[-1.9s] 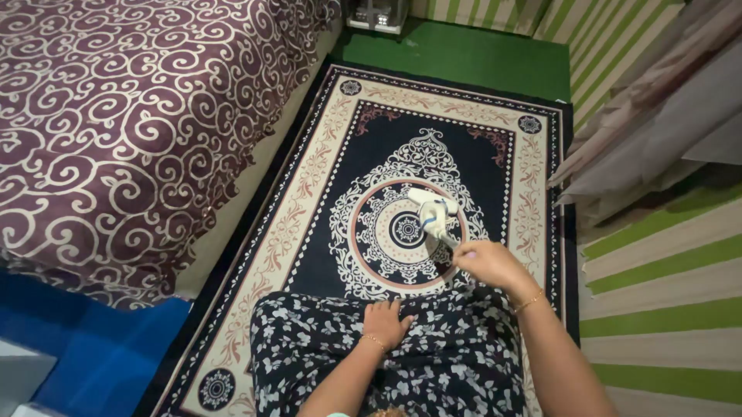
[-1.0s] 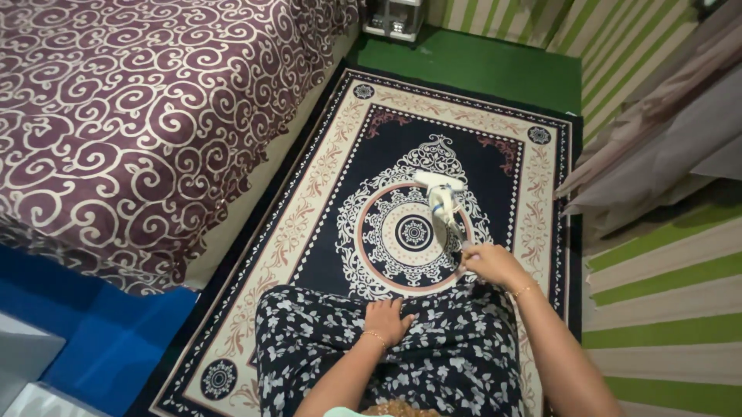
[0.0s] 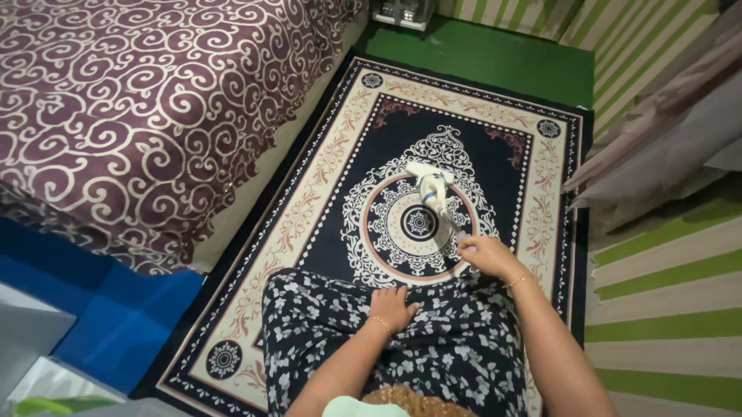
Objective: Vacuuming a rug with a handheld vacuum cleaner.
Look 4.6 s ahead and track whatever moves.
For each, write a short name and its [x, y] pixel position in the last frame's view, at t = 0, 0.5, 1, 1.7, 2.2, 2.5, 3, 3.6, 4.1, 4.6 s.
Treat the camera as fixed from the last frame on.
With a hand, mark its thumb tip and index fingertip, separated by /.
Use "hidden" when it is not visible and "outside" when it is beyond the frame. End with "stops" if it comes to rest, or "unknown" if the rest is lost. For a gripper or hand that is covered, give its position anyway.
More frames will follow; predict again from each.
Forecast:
white stick vacuum cleaner: [434, 195] [423, 232] [403, 242] [388, 235] [382, 245] [371, 222] [368, 247] [350, 232] [339, 224] [357, 241]
left hand: [419, 305]/[404, 289] [459, 298]/[447, 254] [464, 299]/[466, 289] [441, 301]/[434, 288] [456, 314]/[450, 300] [437, 294]/[432, 280] [464, 295]/[448, 286] [434, 280]/[423, 273] [417, 271]/[408, 265] [452, 270]/[442, 264]
right hand: [462, 254]/[463, 255] [481, 300]/[479, 302] [482, 323]/[478, 318] [438, 314]/[432, 311] [455, 320]/[449, 318] [434, 301]/[433, 300] [452, 296]/[453, 293] [424, 285]/[427, 281] [409, 282]/[405, 276] [447, 275]/[449, 269]

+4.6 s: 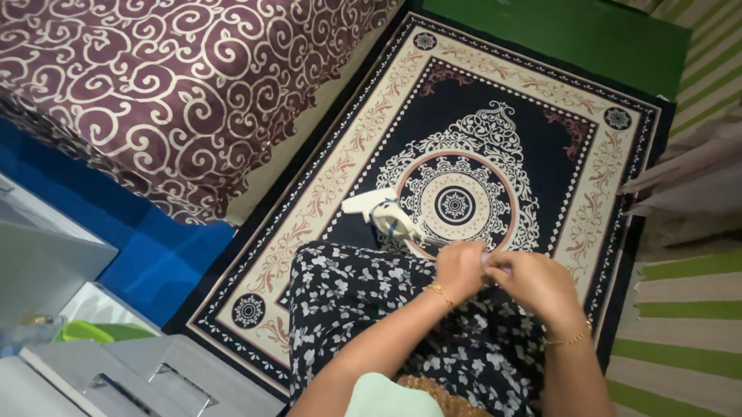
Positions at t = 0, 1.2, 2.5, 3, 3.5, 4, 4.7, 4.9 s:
white stick vacuum cleaner: [393, 220] [382, 224] [361, 225] [329, 214] [322, 221] [329, 216] [317, 214] [353, 219]
left hand: [490, 264]/[480, 257] [493, 248]/[484, 247] [484, 240]/[477, 239] [439, 220]/[431, 222] [438, 230]/[428, 229] [437, 230]/[426, 227] [429, 241]/[417, 237] [471, 247]/[459, 243]
right hand: [488, 274]/[490, 266] [498, 259]/[499, 252] [480, 250]/[477, 239] [440, 234]/[437, 225] [431, 246]/[427, 240] [430, 236]/[428, 223] [421, 253]/[415, 241] [458, 258]/[452, 243]

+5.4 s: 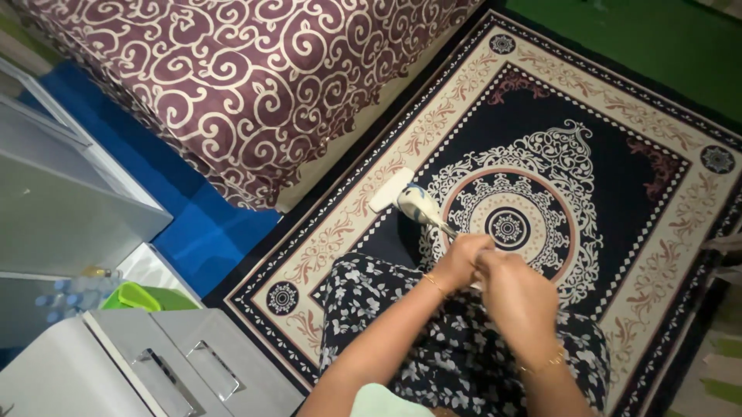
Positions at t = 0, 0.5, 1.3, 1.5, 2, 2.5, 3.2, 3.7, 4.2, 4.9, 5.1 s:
white stick vacuum cleaner: [420, 206] [398, 172] [419, 215] [422, 194] [434, 201] [499, 256] [495, 194] [492, 241] [493, 217] [492, 216] [480, 226]
left hand: [497, 267]/[485, 256] [444, 244]/[446, 223] [476, 282]/[477, 268] [470, 261]/[476, 245] [510, 255]/[509, 237] [525, 360]/[533, 337] [499, 266]/[501, 248] [521, 294]/[520, 314] [507, 260]/[508, 261] [488, 289]/[491, 273] [480, 307]/[480, 308]
right hand: [481, 270]/[482, 265] [437, 249]/[439, 239] [451, 278]/[460, 273] [453, 261]/[458, 257] [513, 264]/[511, 255] [530, 368]/[539, 355] [506, 278]/[506, 268] [502, 334]/[504, 324] [533, 293]/[541, 279] [556, 322]/[590, 310] [559, 299]/[580, 300]

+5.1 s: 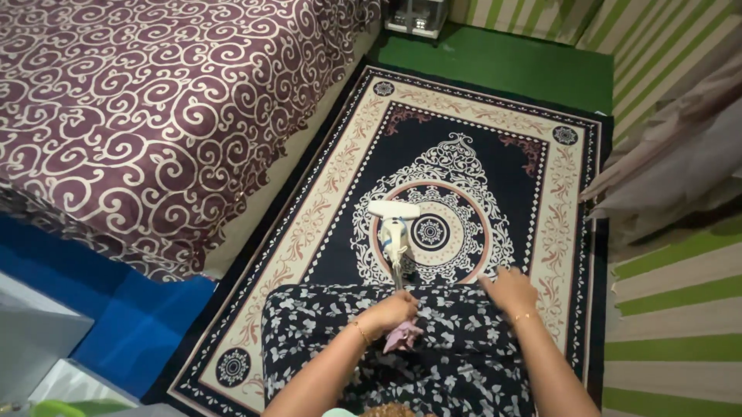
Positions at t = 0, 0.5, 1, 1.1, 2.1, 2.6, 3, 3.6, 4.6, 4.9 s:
white stick vacuum cleaner: [394, 239] [399, 194] [399, 213] [399, 219] [414, 197] [421, 228] [430, 203] [423, 236] [442, 203] [431, 231]
left hand: [417, 311]/[418, 312] [401, 265]/[403, 257] [415, 290]/[408, 288] [416, 303]/[407, 294] [408, 271]/[403, 265] [418, 307]/[405, 301] [410, 275]/[399, 261] [400, 328]/[394, 312] [413, 277]/[403, 264] [400, 310]/[396, 296]
right hand: [479, 280]/[499, 276] [474, 273]/[487, 276] [480, 276]/[490, 277] [479, 277]/[489, 278] stops

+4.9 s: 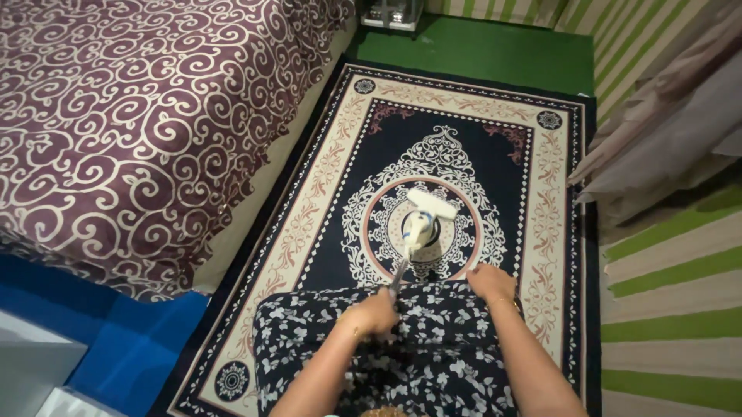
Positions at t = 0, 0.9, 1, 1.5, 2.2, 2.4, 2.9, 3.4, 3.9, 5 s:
white stick vacuum cleaner: [419, 232] [441, 205] [441, 203] [426, 243] [447, 212] [457, 201] [433, 236] [452, 222] [466, 201] [480, 211]
left hand: [391, 313]/[388, 299] [400, 266]/[396, 259] [403, 269]/[397, 262] [385, 329]/[378, 309] [400, 276]/[401, 267] [415, 267]/[410, 255] [387, 324]/[378, 309] [411, 305]/[400, 282] [433, 283]/[426, 267] [414, 279]/[418, 260]

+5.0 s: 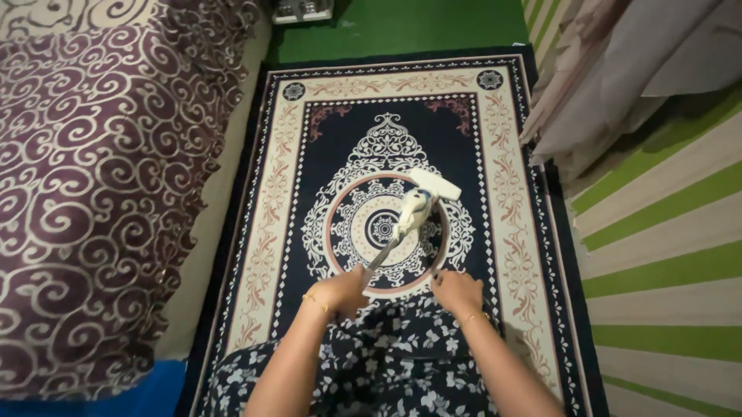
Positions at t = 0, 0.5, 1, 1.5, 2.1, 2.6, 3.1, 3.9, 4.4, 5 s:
white stick vacuum cleaner: [413, 212] [435, 165] [437, 165] [420, 201] [443, 180] [427, 221] [448, 189] [435, 228] [464, 193] [437, 226]
left hand: [363, 304]/[365, 280] [395, 254]/[392, 230] [398, 255]/[402, 235] [350, 316]/[355, 293] [388, 277]/[394, 256] [351, 337]/[353, 315] [380, 276]/[389, 254] [352, 343]/[364, 309] [403, 277]/[401, 264] [363, 334]/[371, 301]

